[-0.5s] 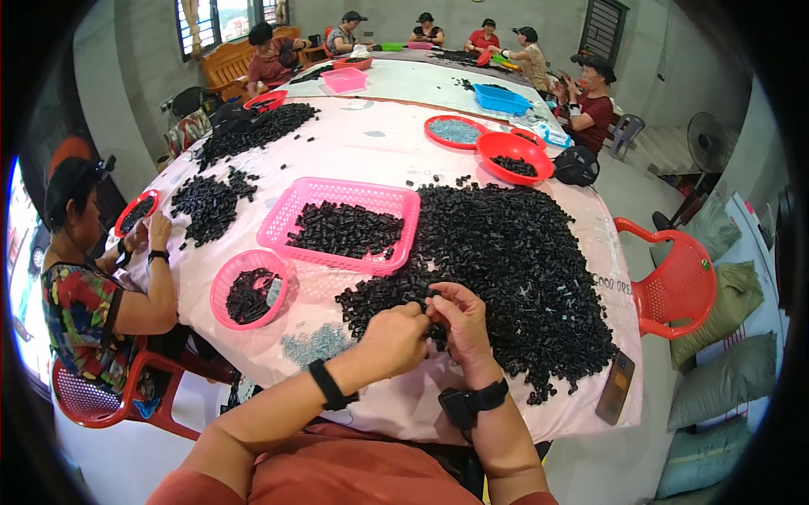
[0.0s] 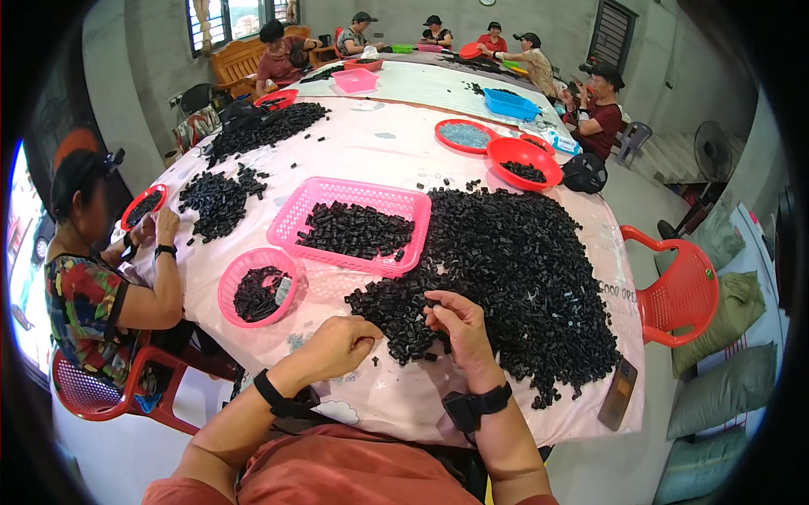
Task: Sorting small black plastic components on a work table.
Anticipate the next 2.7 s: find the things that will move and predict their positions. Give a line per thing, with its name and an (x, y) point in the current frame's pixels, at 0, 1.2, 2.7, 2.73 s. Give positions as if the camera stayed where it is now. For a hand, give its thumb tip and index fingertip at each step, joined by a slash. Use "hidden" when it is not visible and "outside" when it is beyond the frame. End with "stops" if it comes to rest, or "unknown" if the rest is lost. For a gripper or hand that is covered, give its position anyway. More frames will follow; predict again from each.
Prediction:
small black plastic component: (431, 303) (423, 311) stops
left hand: (369, 342)/(380, 334) (358, 344)/(366, 335) (389, 329)/(386, 329) (390, 327)/(388, 327)

